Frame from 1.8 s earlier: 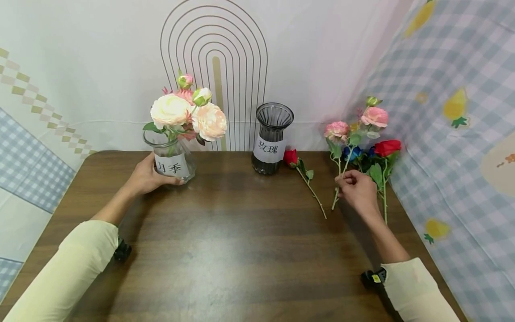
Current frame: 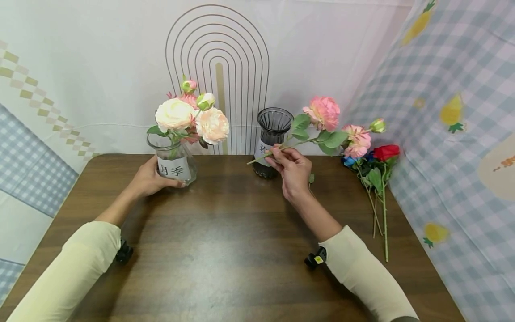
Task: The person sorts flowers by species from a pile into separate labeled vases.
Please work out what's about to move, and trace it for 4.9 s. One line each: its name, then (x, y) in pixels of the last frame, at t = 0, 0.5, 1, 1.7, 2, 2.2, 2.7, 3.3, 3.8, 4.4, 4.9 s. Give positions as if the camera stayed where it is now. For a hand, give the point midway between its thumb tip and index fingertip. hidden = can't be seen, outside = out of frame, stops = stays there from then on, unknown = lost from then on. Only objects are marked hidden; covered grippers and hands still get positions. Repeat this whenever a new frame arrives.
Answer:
pink double-bloom flower branch: (327, 136) (295, 119) (281, 112) (270, 106) (258, 101) (243, 100) (194, 119) (193, 121) (194, 121) (182, 123) (182, 123)
right hand: (276, 149) (248, 142) (239, 140) (230, 124) (223, 126) (214, 127) (186, 141) (194, 152) (202, 144) (187, 142) (220, 163)

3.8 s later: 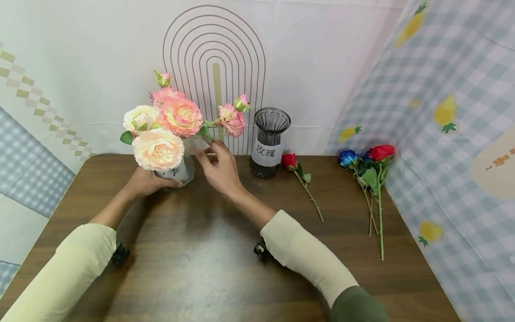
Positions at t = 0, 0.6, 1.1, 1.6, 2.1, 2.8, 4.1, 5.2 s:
pink double-bloom flower branch: (191, 121) (179, 123) stops
small red rosebud: (294, 168) (294, 168) (294, 168) (294, 168) (294, 168) (294, 168) (311, 156) (355, 100)
left hand: (177, 168) (179, 167) (176, 166) (170, 179) (213, 181) (242, 162) (270, 155) (269, 155)
right hand: (199, 144) (184, 142) (217, 163) (269, 158) (302, 157) (314, 179) (314, 182) (322, 126)

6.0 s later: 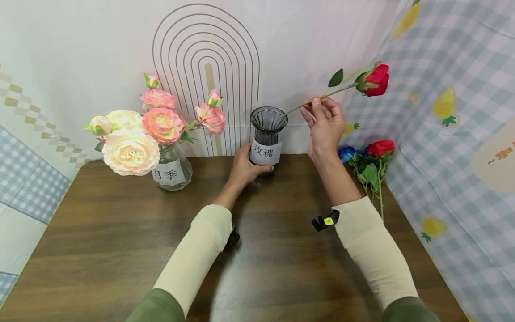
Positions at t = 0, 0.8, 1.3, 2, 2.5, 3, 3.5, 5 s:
small red rosebud: (365, 83) (336, 102) (316, 105) (272, 115) stops
large long-stemmed red rose: (381, 158) (381, 158) (381, 158) (381, 158) (381, 158) (381, 158) (381, 158) (390, 133)
right hand: (318, 99) (294, 114) (288, 115) (290, 133) (316, 149) (350, 161) (381, 183) (370, 178)

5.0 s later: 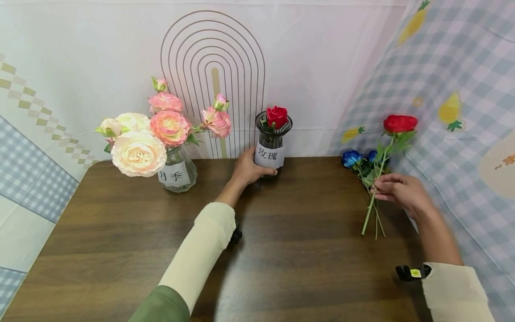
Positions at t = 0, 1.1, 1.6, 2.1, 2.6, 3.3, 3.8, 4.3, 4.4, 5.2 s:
large long-stemmed red rose: (395, 137) (387, 116) (389, 111) (396, 113) (393, 101) (348, 93) (332, 101) stops
right hand: (374, 182) (343, 150) (335, 130) (334, 114) (322, 112) (291, 120) (295, 133) (307, 146) (310, 148) (346, 161)

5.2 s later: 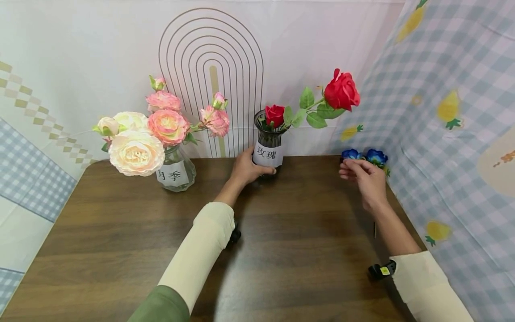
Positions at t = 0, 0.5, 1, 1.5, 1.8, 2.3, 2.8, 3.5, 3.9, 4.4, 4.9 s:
blue rose: (351, 157) (351, 157) (351, 157) (351, 157) (351, 157) (354, 163) (349, 159) (363, 138) (381, 128) (393, 121) (393, 111)
right hand: (345, 160) (362, 167) (377, 175) (380, 188) (375, 193) (367, 197) (360, 191) (350, 178) (350, 166) (346, 156) (338, 143)

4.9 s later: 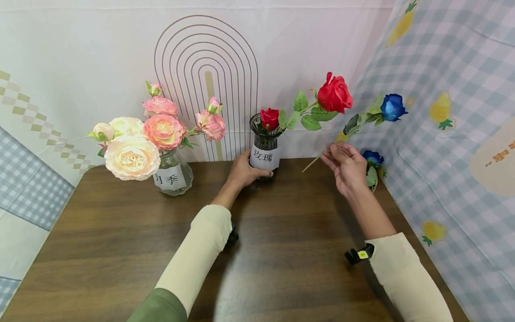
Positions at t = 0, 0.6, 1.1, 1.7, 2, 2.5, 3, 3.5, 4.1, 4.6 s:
blue rose: (383, 113) (377, 102) (370, 99) (356, 92) (358, 82) (336, 83) (336, 93) (319, 100) stops
right hand: (333, 145) (323, 123) (312, 111) (296, 118) (298, 118) (289, 122) (292, 128) (290, 136) (316, 146) (337, 157)

